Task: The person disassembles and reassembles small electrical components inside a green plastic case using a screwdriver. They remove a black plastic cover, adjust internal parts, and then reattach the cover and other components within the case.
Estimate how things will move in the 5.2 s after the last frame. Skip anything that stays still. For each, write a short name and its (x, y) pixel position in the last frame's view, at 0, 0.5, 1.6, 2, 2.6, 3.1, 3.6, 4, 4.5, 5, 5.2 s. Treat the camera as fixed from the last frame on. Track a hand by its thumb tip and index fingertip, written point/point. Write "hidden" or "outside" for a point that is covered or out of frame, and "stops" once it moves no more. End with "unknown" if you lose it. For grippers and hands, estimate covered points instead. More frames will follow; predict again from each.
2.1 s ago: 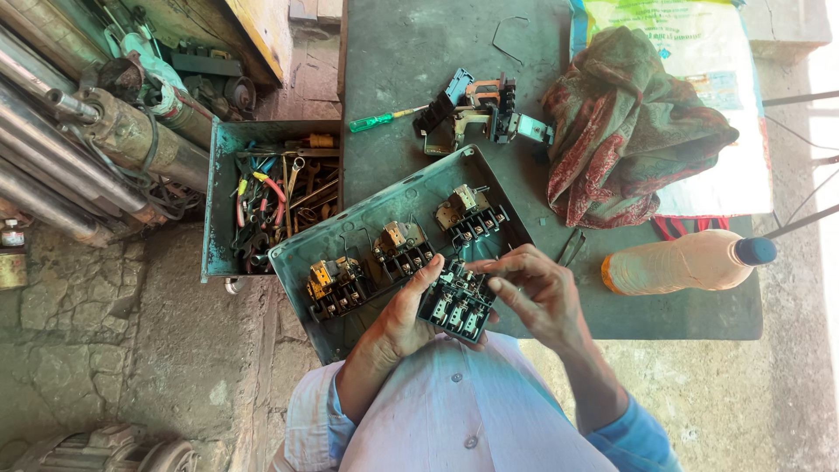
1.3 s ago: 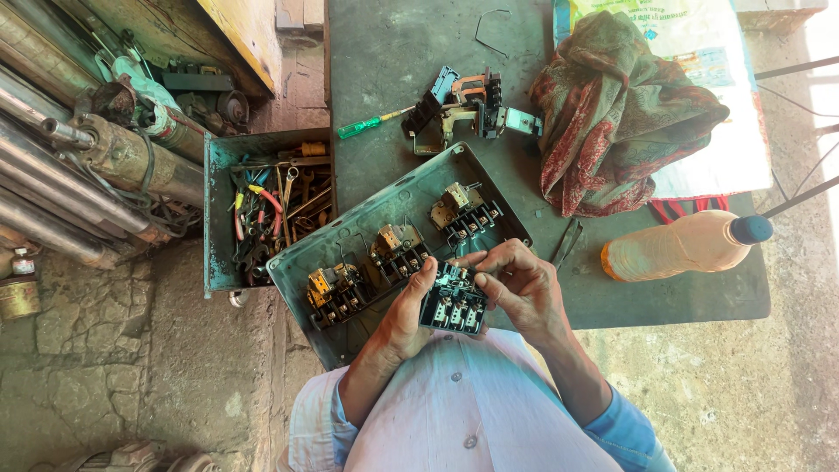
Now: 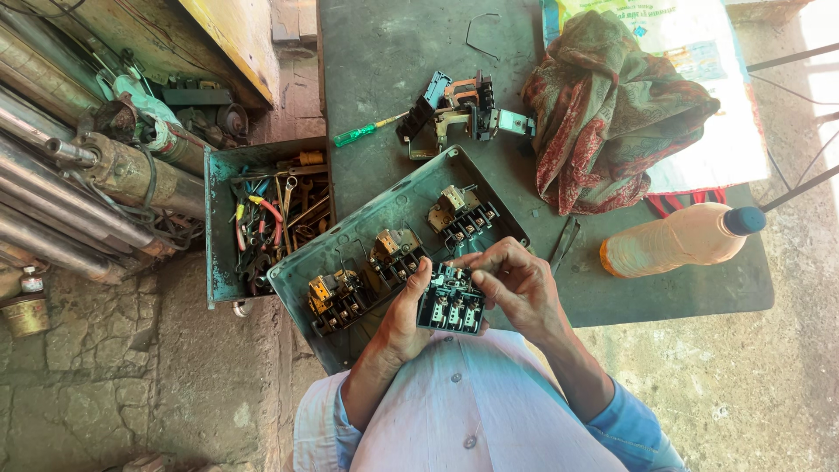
right hand: (476, 275)/(478, 275) (487, 294)/(480, 279) (540, 246)/(525, 257) (528, 303)/(483, 298) (518, 307)/(476, 294) (494, 286)/(486, 268) (481, 284)/(481, 278) (489, 281)/(486, 273) (533, 273)/(533, 267) (520, 293)/(522, 290) (526, 293)/(526, 288)

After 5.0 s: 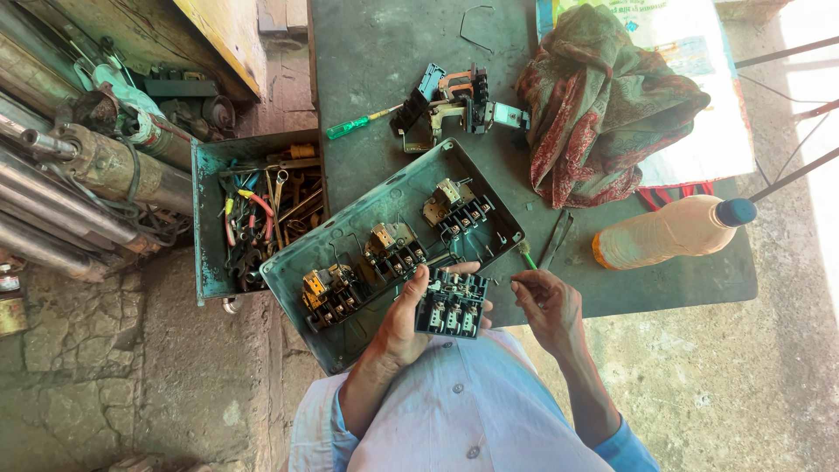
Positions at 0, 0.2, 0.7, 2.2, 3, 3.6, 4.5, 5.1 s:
black contactor block with metal contacts: (451, 304) (449, 301) (430, 296) (406, 272) (449, 292) (457, 297) (458, 295) (454, 288)
black plastic cover: (408, 113) (408, 113) (408, 113) (438, 72) (537, 289) (541, 279) (543, 277) (548, 277)
left hand: (415, 264)/(472, 264) (410, 263)/(471, 261) (387, 261)/(449, 255) (357, 250)/(417, 231) (407, 260)/(471, 251) (417, 256)/(480, 259) (418, 258)/(482, 257) (414, 256)/(472, 247)
right hand: (514, 286)/(515, 282) (519, 285)/(520, 281) (501, 182)/(502, 176) (464, 68)/(460, 42) (548, 286)/(544, 262) (545, 286)/(537, 279) (552, 284)/(541, 283) (554, 286)/(548, 289)

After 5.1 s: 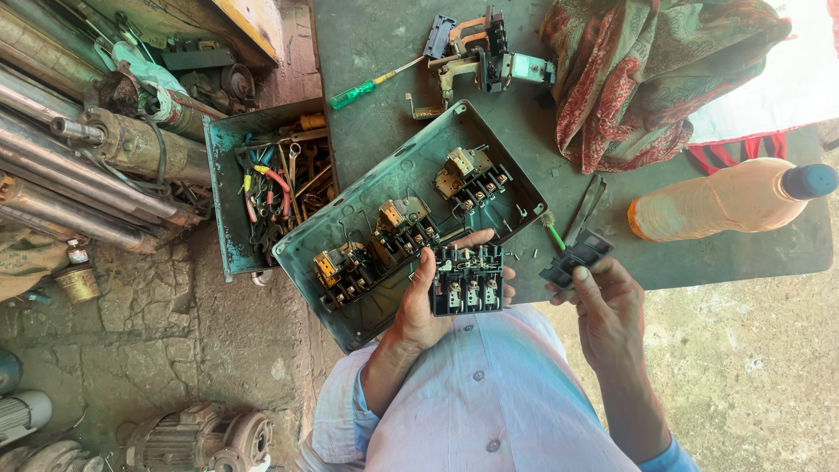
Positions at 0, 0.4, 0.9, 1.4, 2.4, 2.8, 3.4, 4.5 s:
black contactor block with metal contacts: (467, 279) (470, 275) (459, 284) (454, 298) (465, 277) (470, 275) (470, 274) (451, 272)
black plastic cover: (575, 260) (485, 320) (566, 294) (584, 287) (477, 314) (471, 300) (469, 298) (458, 297)
left hand: (420, 249)/(487, 231) (422, 250)/(483, 227) (408, 258)/(473, 234) (397, 270)/(481, 248) (412, 254)/(472, 222) (417, 256)/(477, 222) (430, 272)/(481, 235) (412, 278)/(465, 224)
right hand: (582, 270)/(576, 273) (509, 321)/(510, 309) (569, 294)/(587, 293) (582, 288)/(602, 288) (491, 319)/(497, 312) (483, 322)/(486, 304) (481, 315)/(490, 292) (566, 258)/(565, 245)

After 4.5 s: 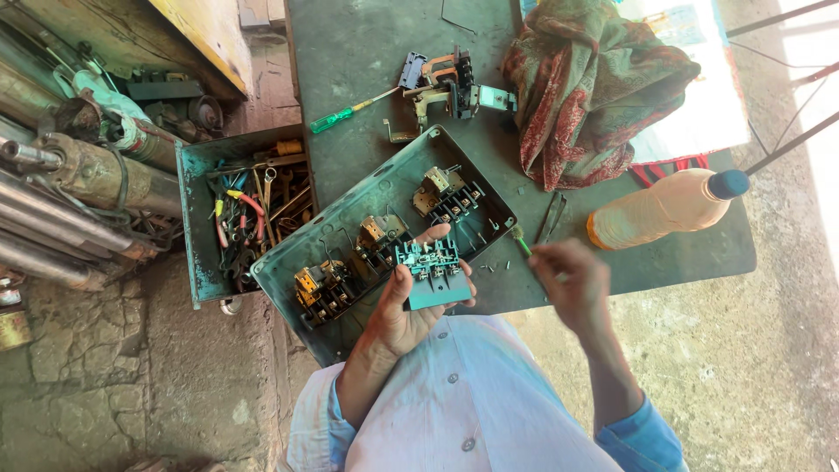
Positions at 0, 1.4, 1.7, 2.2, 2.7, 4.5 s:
black plastic cover: (438, 291) (436, 311) (437, 310) (426, 298) (428, 293) hidden
small metal screw: (507, 265) (451, 303) (450, 303) hidden hidden hidden
left hand: (395, 271)/(443, 226) (412, 298)/(454, 235) (419, 298)/(454, 235) (403, 279)/(440, 224) (398, 276)/(437, 222) unknown
right hand: (533, 262)/(532, 250) (460, 312)/(459, 298) (457, 307)/(459, 295) (454, 313)/(444, 286) (457, 307)/(447, 281) outside

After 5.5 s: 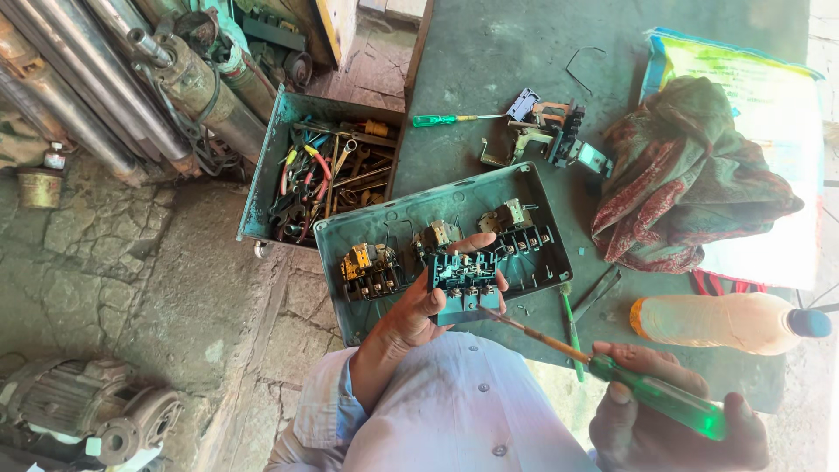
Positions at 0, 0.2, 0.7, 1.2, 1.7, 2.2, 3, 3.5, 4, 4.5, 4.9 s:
large green-handled screwdriver: (603, 368) (606, 373) (594, 372) (593, 370) (591, 369) (589, 355) (586, 345) (584, 351) (584, 342) (586, 362) (586, 359)
left hand: (432, 297)/(487, 237) (434, 298)/(489, 234) (435, 298)/(491, 230) (439, 297)/(492, 231) (440, 297)/(492, 232) (448, 301)/(495, 233) (449, 306)/(487, 229) (447, 308)/(486, 231) (447, 306)/(483, 229) (454, 309)/(482, 228) (457, 315)/(479, 228)
right hand: (747, 383)/(624, 348) (757, 400)/(634, 361) (731, 396)/(619, 366) (722, 394)/(621, 360) (703, 394)/(624, 360) (615, 373)/(719, 367) (622, 368)/(689, 345) (624, 369)/(687, 347) (619, 360)/(666, 337) (588, 384)/(598, 350) (584, 382)/(595, 357)

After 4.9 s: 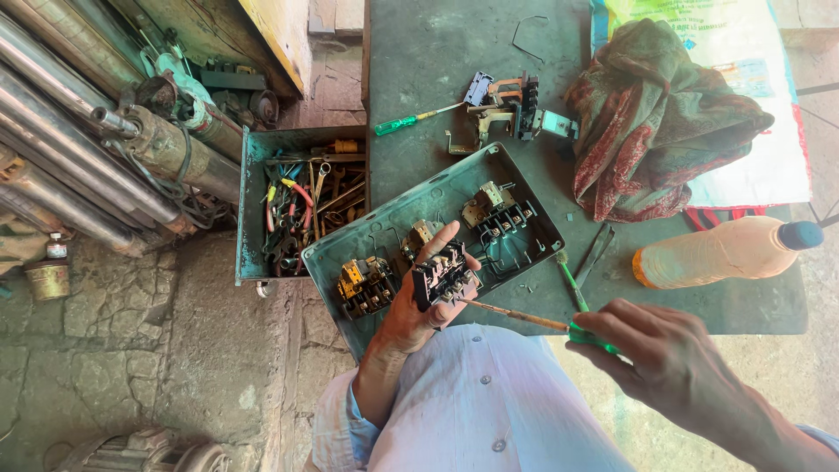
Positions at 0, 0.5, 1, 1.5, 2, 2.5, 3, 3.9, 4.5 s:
large green-handled screwdriver: (574, 332) (568, 330) (568, 324) (567, 329) (563, 330) (556, 327) (549, 324) (621, 326) (589, 264)
left hand: (436, 316)/(449, 225) (441, 315)/(452, 228) (444, 314)/(451, 227) (431, 306)/(454, 227) (444, 300)/(452, 228) (436, 298)/(455, 230) (439, 292)/(454, 226) (437, 280)/(463, 225) (436, 279)/(472, 230)
right hand: (576, 354)/(582, 328) (577, 347)/(571, 320) (566, 343)/(569, 321) (587, 345)/(569, 312) (568, 353)/(565, 316) (587, 351)/(551, 324) (589, 352)/(550, 324) (619, 333)/(605, 308) (585, 278)/(594, 259)

